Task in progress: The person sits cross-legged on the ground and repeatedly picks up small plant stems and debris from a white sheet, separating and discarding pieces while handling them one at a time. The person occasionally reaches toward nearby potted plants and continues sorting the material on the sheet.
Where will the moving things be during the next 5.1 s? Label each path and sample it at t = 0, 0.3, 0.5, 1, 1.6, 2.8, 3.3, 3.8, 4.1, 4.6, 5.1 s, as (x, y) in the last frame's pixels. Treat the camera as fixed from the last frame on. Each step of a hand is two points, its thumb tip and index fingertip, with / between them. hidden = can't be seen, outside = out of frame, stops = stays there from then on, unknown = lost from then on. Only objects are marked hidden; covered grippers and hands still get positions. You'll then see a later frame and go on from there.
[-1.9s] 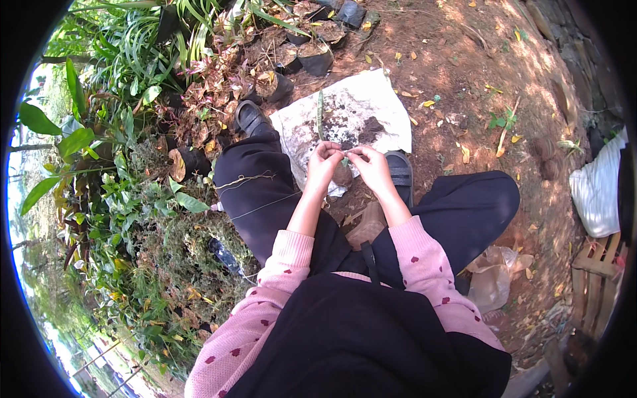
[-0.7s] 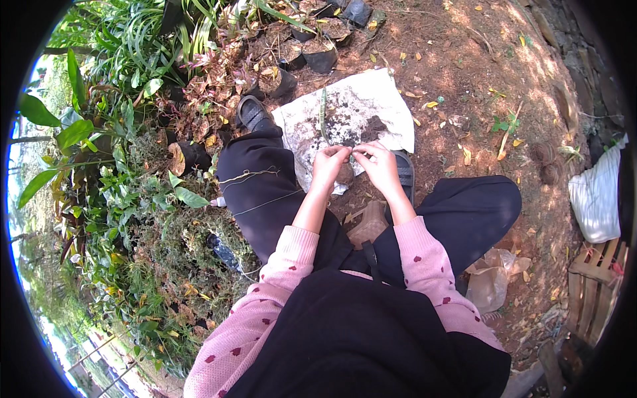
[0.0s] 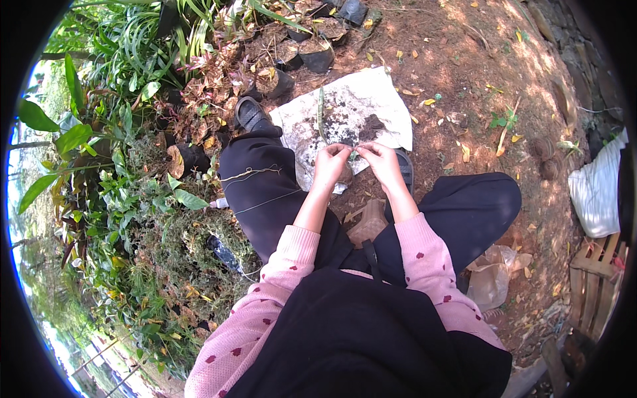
left hand: (349, 149)/(350, 150) (353, 152)/(352, 153) (353, 153)/(351, 154) (354, 153)/(354, 154) (354, 150)/(352, 151) (350, 149)/(353, 150) (350, 149)/(353, 150) (353, 153)/(356, 154) (355, 154)/(358, 155) (358, 153)/(361, 155) (361, 154)/(362, 155)
right hand: (359, 149)/(356, 148) (360, 149)/(357, 147) (361, 149)/(357, 148) (363, 147)/(359, 146) (359, 153)/(360, 151) (364, 148)/(360, 148) (363, 153)/(362, 141) (362, 147)/(361, 141) (366, 143)/(366, 135) (367, 146)/(368, 134) (369, 145)/(371, 134)

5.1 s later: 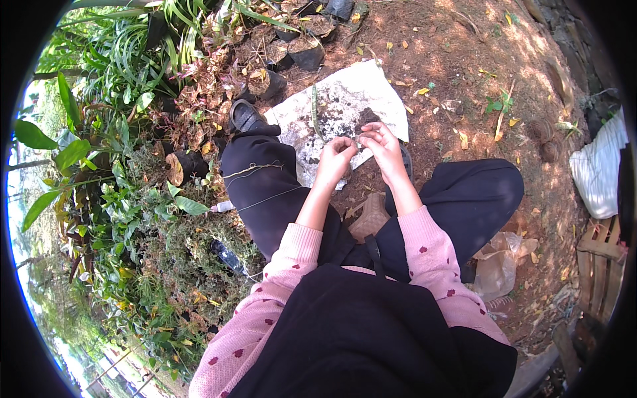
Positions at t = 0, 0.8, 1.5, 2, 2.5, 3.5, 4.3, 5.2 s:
left hand: (355, 148)/(356, 149) (355, 149)/(355, 149) (351, 142)/(352, 142) (350, 142)/(351, 141) (350, 139)/(352, 140) (352, 139)/(352, 138) (353, 140)/(353, 140) (343, 133)/(346, 134)
right hand: (363, 138)/(364, 127) (366, 139)/(368, 126) (360, 147)/(361, 141) (359, 145)/(360, 140) (358, 144)/(360, 138) (362, 140)/(362, 137) (368, 139)/(368, 137) (374, 129)/(372, 126)

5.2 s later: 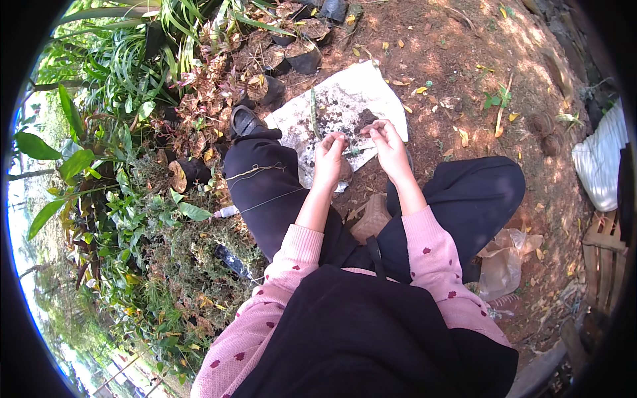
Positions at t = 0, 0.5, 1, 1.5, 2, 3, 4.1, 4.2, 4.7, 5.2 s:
tangled green string: (355, 151) (360, 136) (388, 140) (383, 148) (392, 151) (332, 137) (311, 160) (311, 160) (294, 155) (303, 151)
left hand: (341, 135)/(343, 136) (292, 134)/(297, 132) (274, 138)/(275, 139) (283, 149)/(279, 147) (314, 165)/(299, 155) (149, 148)/(164, 141) (96, 214)/(93, 211) (98, 215)/(92, 213) (70, 214)/(77, 201) (84, 209)/(82, 211)
right hand: (371, 130)/(369, 127) (428, 113)/(427, 109) (498, 126)/(497, 125) (541, 146)/(540, 144) (487, 76)/(486, 63) (432, 94)/(431, 96) (499, 107)/(498, 108) (501, 105)/(501, 106) (497, 91)/(488, 91) (526, 98)/(514, 99)

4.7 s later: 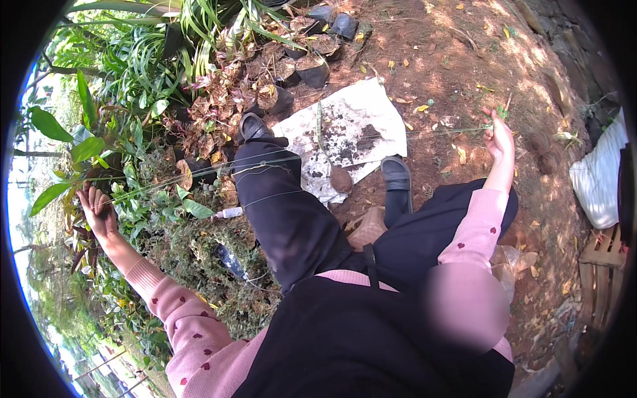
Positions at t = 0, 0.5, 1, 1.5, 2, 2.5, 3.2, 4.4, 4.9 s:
tangled green string: (297, 158) (304, 155) (302, 164) (483, 123) (477, 120) (466, 125) (467, 127) (456, 131) (457, 123)
left hand: (79, 193)/(86, 182) (92, 192)/(89, 193) (137, 212)/(136, 219) (417, 73)/(416, 87) (384, 65)/(381, 51) (334, 102)/(331, 97) (472, 247)/(478, 231) (394, 162)/(387, 126) (382, 168)/(379, 165)
right hand: (494, 109)/(485, 109) (522, 116)/(511, 117) (488, 148)/(494, 131) (408, 137)/(393, 111) (539, 155)/(528, 151) (564, 127)/(562, 115) (420, 110)/(422, 112) (392, 151)/(387, 151) (424, 164)/(423, 147)

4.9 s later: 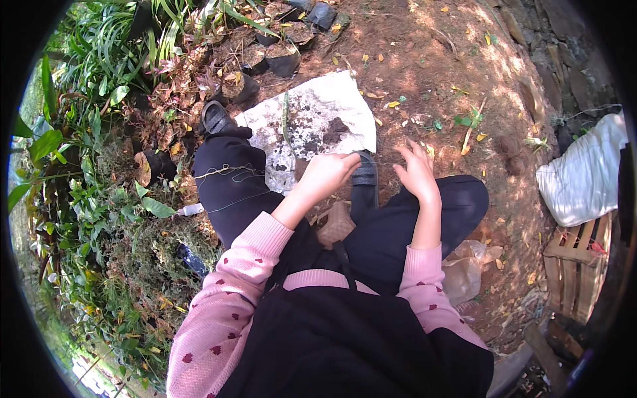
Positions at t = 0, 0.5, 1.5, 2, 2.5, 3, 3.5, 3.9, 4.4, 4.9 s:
tangled green string: (436, 125) (431, 120) (356, 135) (379, 144) (382, 145) (384, 146) (382, 147) (380, 145) (352, 173) (302, 185)
left hand: (357, 167)/(354, 163) (290, 110)/(303, 123) (335, 136)/(332, 147) (339, 136)/(340, 145) (356, 147)/(363, 131) (357, 162)/(370, 126) (358, 169)/(368, 139) (362, 159)/(366, 139) (310, 194)/(309, 185) (192, 227)/(195, 220)
right hand: (398, 163)/(398, 146) (365, 160)/(358, 164) (374, 140)/(379, 138) (397, 129)/(396, 133) (398, 152)/(405, 145) (410, 157)/(424, 147) (359, 166)/(362, 158) (393, 135)/(388, 135) (411, 143)/(405, 140) (432, 141)/(430, 138)

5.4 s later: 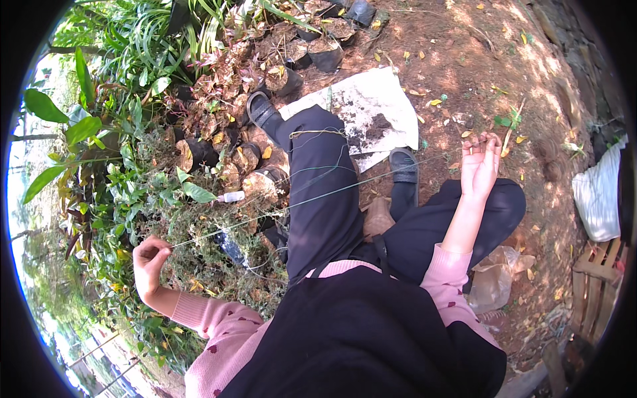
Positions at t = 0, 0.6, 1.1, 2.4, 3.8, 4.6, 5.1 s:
tangled green string: (323, 194) (305, 219) (299, 217) (283, 185) (273, 157) (341, 160) (366, 155)
left hand: (168, 252)/(167, 250) (111, 272)/(112, 272) (156, 260)/(148, 270) (251, 179)/(240, 169) (224, 175)/(221, 172) (263, 166)/(257, 166) (281, 174)/(284, 161)
right hand: (493, 140)/(492, 134) (501, 146)/(498, 141) (454, 149)/(454, 149) (310, 176)/(310, 165) (317, 144)/(311, 137) (429, 143)/(429, 130) (470, 127)/(480, 121)

